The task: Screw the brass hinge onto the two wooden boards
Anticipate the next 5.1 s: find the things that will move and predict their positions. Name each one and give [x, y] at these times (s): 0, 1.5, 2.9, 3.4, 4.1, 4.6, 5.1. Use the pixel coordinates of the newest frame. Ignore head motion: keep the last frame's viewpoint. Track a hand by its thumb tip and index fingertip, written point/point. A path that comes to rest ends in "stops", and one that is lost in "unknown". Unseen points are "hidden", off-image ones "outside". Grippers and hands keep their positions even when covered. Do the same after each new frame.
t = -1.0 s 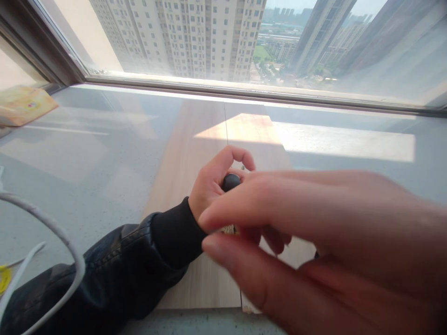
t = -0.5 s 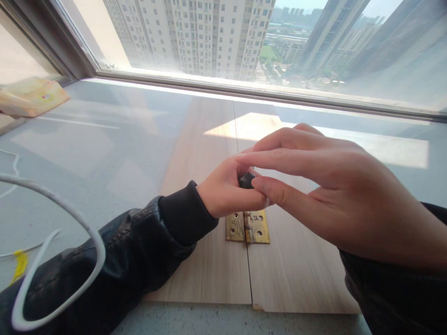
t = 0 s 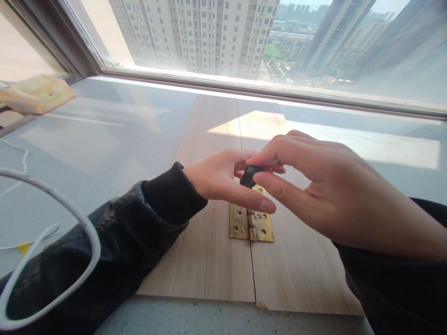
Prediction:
left hand: [274, 212]/[270, 190] [258, 191]/[246, 179] [253, 194]/[259, 178] [253, 191]/[252, 178] [258, 198]/[251, 182] [255, 194]/[261, 182] [254, 194]/[250, 185]
right hand: [260, 174]/[259, 176] [237, 169]/[284, 185] [243, 185]/[256, 183] [247, 176]/[243, 163] [240, 175]/[274, 182] [249, 182]/[257, 181] [237, 172]/[289, 190]

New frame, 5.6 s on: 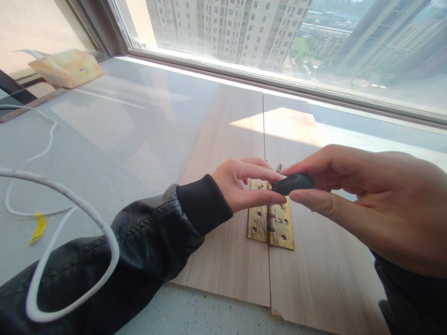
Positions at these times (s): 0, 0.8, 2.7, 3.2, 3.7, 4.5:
left hand: [282, 204]/[291, 189] [285, 200]/[284, 190] [285, 201]/[283, 184] [281, 205]/[289, 187] [279, 193]/[290, 189] [286, 201]/[290, 187]
right hand: [289, 197]/[287, 185] [276, 173]/[333, 203] [274, 179]/[321, 193] [289, 195]/[283, 184] [277, 183]/[316, 193] unknown

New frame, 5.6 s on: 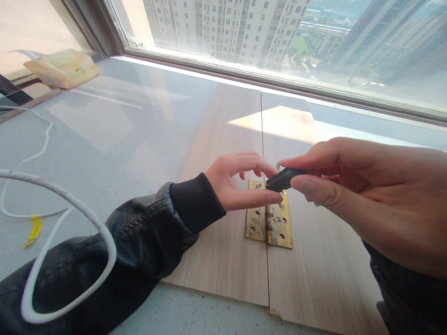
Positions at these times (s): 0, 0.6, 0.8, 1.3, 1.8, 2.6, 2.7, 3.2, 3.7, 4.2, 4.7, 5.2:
black-handled screwdriver: [282, 180] [283, 179] [284, 180] [285, 179] [271, 167] [264, 160] [263, 159] stops
small silver screw: hidden hidden hidden hidden [283, 180] [274, 200] [273, 202] [268, 214] [260, 211] [257, 215] stops
left hand: [278, 203]/[280, 181] [278, 199]/[289, 188] [277, 197]/[293, 188] [282, 205]/[292, 192] [281, 191]/[277, 183] [276, 179]/[267, 174] [276, 178]/[267, 174] [273, 173]/[263, 171] [274, 174]/[263, 172] stops
right hand: [291, 187]/[282, 174] [283, 186]/[297, 182] [283, 187]/[301, 182] [280, 174]/[310, 181] [280, 184]/[283, 181] [290, 179]/[291, 184] [293, 175]/[296, 179] [271, 211]/[282, 218] [262, 208]/[273, 216] [259, 210]/[257, 220] [258, 211]/[273, 218] [254, 208]/[278, 216]

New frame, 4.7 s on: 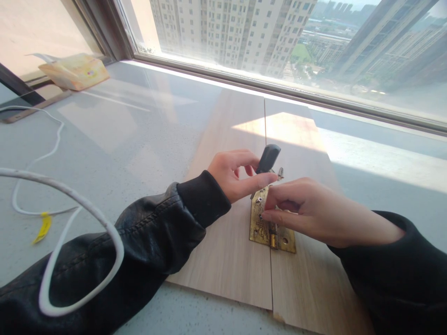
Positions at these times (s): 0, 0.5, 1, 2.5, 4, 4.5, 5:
black-handled screwdriver: [267, 161] [267, 161] [268, 161] [267, 161] [248, 189] [244, 182] [244, 182]
left hand: [280, 179]/[267, 177] [281, 179]/[267, 179] [281, 179]/[265, 179] [282, 180]/[265, 180] [268, 203]/[252, 207] [265, 193]/[248, 200] [266, 194]/[248, 200]
right hand: [263, 214]/[277, 221] [258, 211]/[281, 220] [269, 219]/[268, 228] [269, 213]/[279, 223] [289, 192]/[290, 199] [279, 220]/[271, 215] [272, 218]/[275, 227]

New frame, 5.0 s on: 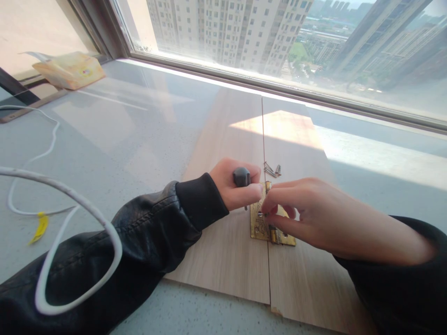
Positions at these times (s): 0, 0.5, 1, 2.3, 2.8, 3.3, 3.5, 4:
black-handled screwdriver: [242, 179] [241, 178] [242, 178] [241, 177] [242, 177] [240, 175] [256, 173] [326, 216]
left hand: [263, 191]/[246, 197] [263, 189]/[247, 196] [261, 189]/[246, 195] [263, 188]/[246, 195] [263, 189]/[248, 195] [268, 184]/[248, 191] [305, 186]/[267, 191] unknown
right hand: [269, 214]/[272, 223] [266, 214]/[278, 225] [270, 213]/[278, 224] [269, 210]/[275, 219] [264, 211]/[277, 219] [260, 212]/[272, 217] [277, 201]/[295, 199] [326, 221]/[324, 221]

